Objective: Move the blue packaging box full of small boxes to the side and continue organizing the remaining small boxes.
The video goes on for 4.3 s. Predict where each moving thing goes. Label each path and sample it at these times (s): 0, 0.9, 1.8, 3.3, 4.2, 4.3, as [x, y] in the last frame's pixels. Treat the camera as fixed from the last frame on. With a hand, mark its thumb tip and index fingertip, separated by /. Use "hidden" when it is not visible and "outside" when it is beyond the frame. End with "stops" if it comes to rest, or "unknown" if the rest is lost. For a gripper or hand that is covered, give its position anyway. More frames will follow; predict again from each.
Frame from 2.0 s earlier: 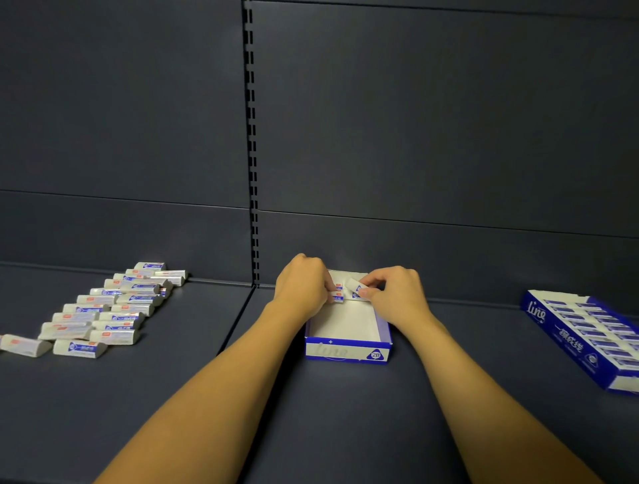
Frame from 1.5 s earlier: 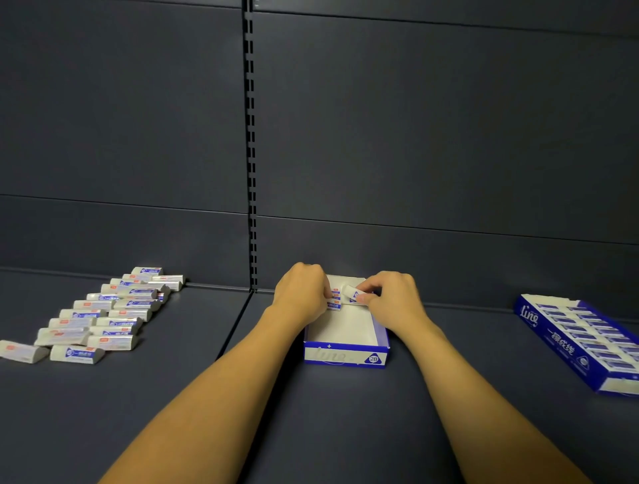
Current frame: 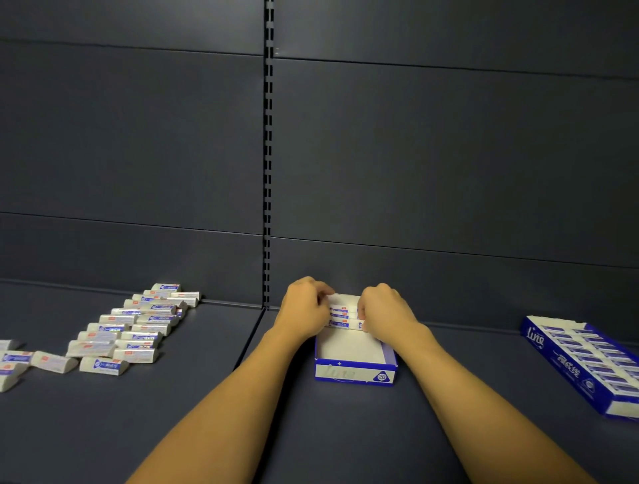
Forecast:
left hand: [320, 297]/[330, 292] [246, 287]/[248, 288] [36, 316]/[52, 317] [104, 286]/[121, 287] [122, 298]/[133, 299] [121, 300]/[133, 300]
right hand: [362, 317]/[362, 310] [365, 286]/[359, 284] [215, 306]/[213, 301] [163, 293]/[165, 289] [165, 305]/[168, 298] [164, 305]/[168, 299]

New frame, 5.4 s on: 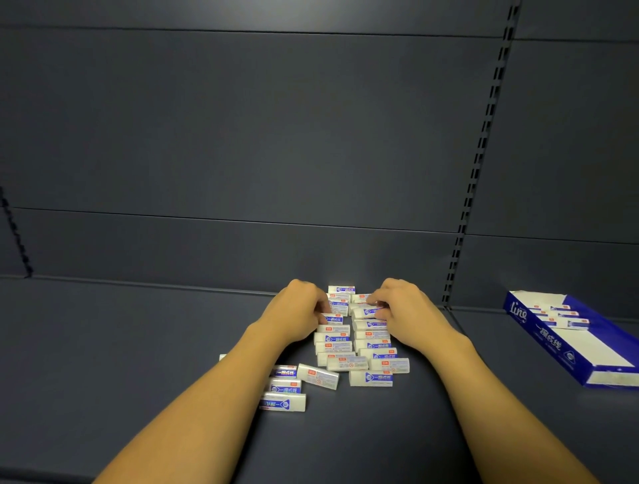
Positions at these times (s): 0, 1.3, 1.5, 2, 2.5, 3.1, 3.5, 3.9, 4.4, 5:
small white and blue eraser box: [330, 319] [358, 292] [381, 296] [460, 308] [550, 333] [569, 295] [565, 292] [567, 302] [564, 323] [563, 330]
small white and blue eraser box: [366, 312] [445, 309] [485, 309] [603, 335] outside outside [617, 296] [588, 298] [578, 304] [574, 311]
left hand: [318, 314]/[327, 310] [345, 285]/[355, 286] [368, 289]/[375, 287] [444, 303]/[446, 296] [524, 328]/[522, 316] [553, 292]/[544, 286] [550, 291]/[543, 287] [549, 300]/[547, 298] [548, 317]/[545, 313] [547, 321]/[542, 316]
right hand: [376, 307]/[366, 296] [463, 315]/[462, 311] [506, 316]/[506, 312] [632, 334]/[618, 329] outside outside [623, 294]/[616, 292] [591, 299]/[583, 294] [576, 303]/[571, 297] [574, 309]/[568, 302]

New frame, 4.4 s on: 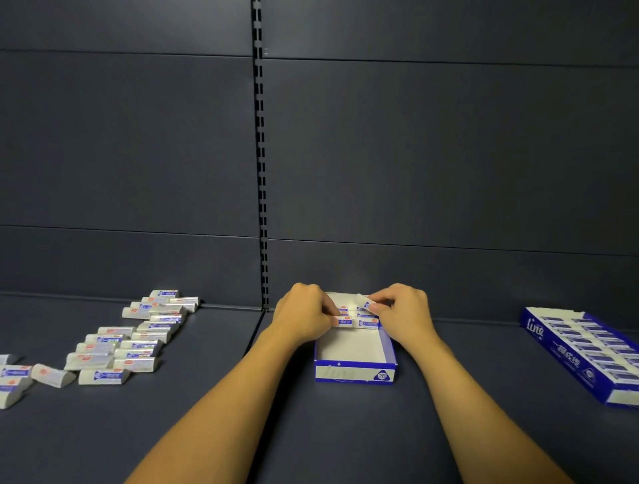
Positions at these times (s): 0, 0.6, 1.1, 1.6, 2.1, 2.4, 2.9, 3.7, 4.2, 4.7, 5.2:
small white and blue eraser box: [367, 304] [363, 310] [361, 312] [359, 329] [366, 331] stops
left hand: [335, 316]/[338, 313] [335, 321]/[335, 316] [335, 321]/[333, 315] [334, 320]/[332, 314] [330, 310]/[332, 298] [265, 297]/[267, 297] [176, 313]/[181, 314] [30, 323]/[46, 324] [62, 311]/[76, 312] [115, 324]/[123, 320] [114, 329]/[124, 322]
right hand: [368, 303]/[370, 298] [366, 309]/[368, 303] [370, 319]/[365, 313] [365, 324]/[366, 324] [369, 314]/[365, 304] [375, 302]/[371, 292] [307, 318]/[309, 321] [178, 328]/[169, 332] [171, 308]/[171, 304] [192, 287]/[193, 285] [166, 327]/[164, 323]

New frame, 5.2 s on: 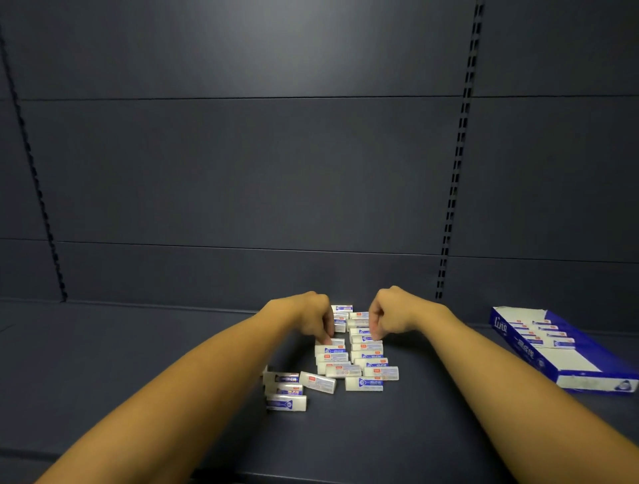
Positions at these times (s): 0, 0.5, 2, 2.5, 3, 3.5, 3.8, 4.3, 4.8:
small white and blue eraser box: [332, 342] [327, 337] [377, 319] [449, 326] [528, 341] [558, 321] [554, 314] [549, 313] [547, 321]
small white and blue eraser box: [364, 339] [359, 342] [433, 328] [521, 340] outside outside [615, 332] [587, 317] [561, 322]
left hand: [328, 340]/[330, 335] [320, 340]/[321, 330] [374, 323]/[369, 317] [443, 331]/[436, 320] [511, 339]/[500, 329] [544, 319]/[533, 309] [545, 311]/[535, 306] [535, 309]/[531, 308] [531, 314]/[531, 309]
right hand: [378, 339]/[375, 335] [370, 345]/[369, 338] [444, 335]/[441, 332] [542, 347]/[538, 343] outside outside [630, 332]/[622, 328] [599, 320]/[592, 317] [566, 325]/[562, 320]

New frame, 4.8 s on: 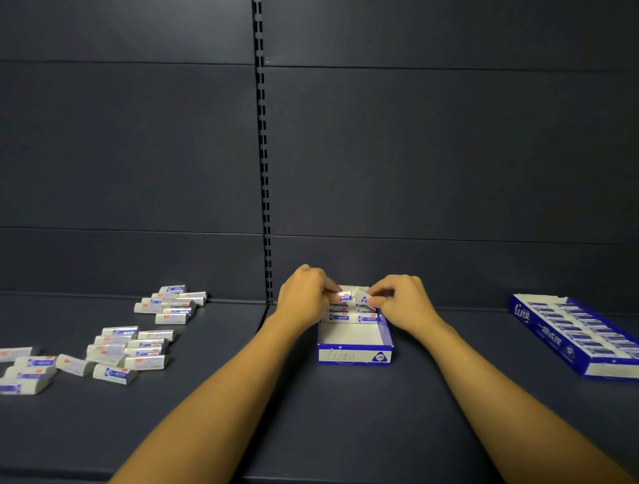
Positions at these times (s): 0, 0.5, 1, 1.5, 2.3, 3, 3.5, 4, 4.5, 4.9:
small white and blue eraser box: [341, 297] [345, 315] [341, 324] stops
small white and blue eraser box: [364, 297] [361, 306] [361, 307] [360, 311] [357, 324] [366, 327] stops
left hand: [333, 291]/[339, 286] [341, 314]/[342, 305] [338, 320]/[336, 316] [335, 319]/[337, 312] [336, 318]/[338, 312] [251, 289]/[254, 293] [169, 304]/[170, 301] [72, 303]/[70, 310] [51, 309]/[67, 307] [102, 296]/[115, 293]
right hand: [369, 301]/[369, 296] [367, 306]/[367, 303] [365, 308]/[368, 301] [364, 307]/[360, 300] [362, 321]/[361, 316] [357, 294]/[352, 287] [296, 305]/[292, 297] [215, 306]/[217, 297] [187, 318]/[189, 312] [201, 296]/[200, 291]

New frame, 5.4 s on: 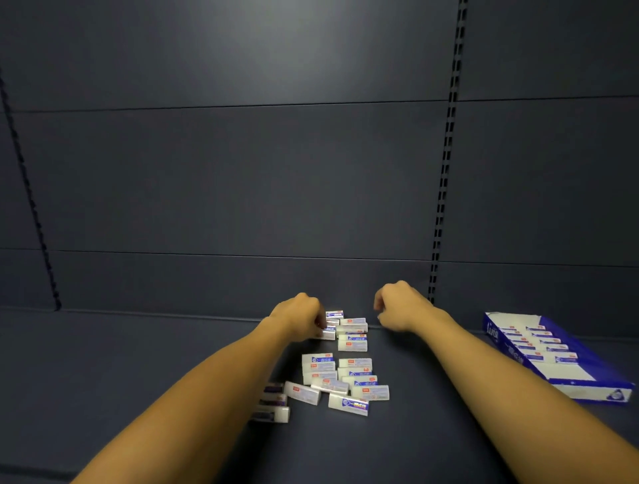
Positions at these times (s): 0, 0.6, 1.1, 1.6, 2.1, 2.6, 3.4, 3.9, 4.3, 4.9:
small white and blue eraser box: [326, 334] [318, 339] [312, 338] [315, 328] [333, 315] [380, 326] [509, 365] [531, 344] [543, 333] [541, 355]
small white and blue eraser box: [352, 337] [352, 337] [347, 332] [349, 325] [395, 323] [465, 346] outside [638, 364] [587, 345] [564, 336]
left hand: [320, 331]/[322, 325] [315, 338]/[315, 330] [305, 343]/[309, 332] [302, 334]/[304, 325] [328, 323]/[326, 315] [373, 334]/[369, 325] [502, 370]/[496, 363] [521, 343]/[514, 341] [543, 338]/[538, 334] [549, 347]/[537, 339]
right hand: [386, 315]/[378, 311] [350, 331]/[348, 323] [352, 333]/[348, 328] [356, 319]/[351, 320] [407, 319]/[399, 324] [485, 342]/[471, 346] outside outside [601, 341]/[585, 340] [569, 329]/[559, 329]

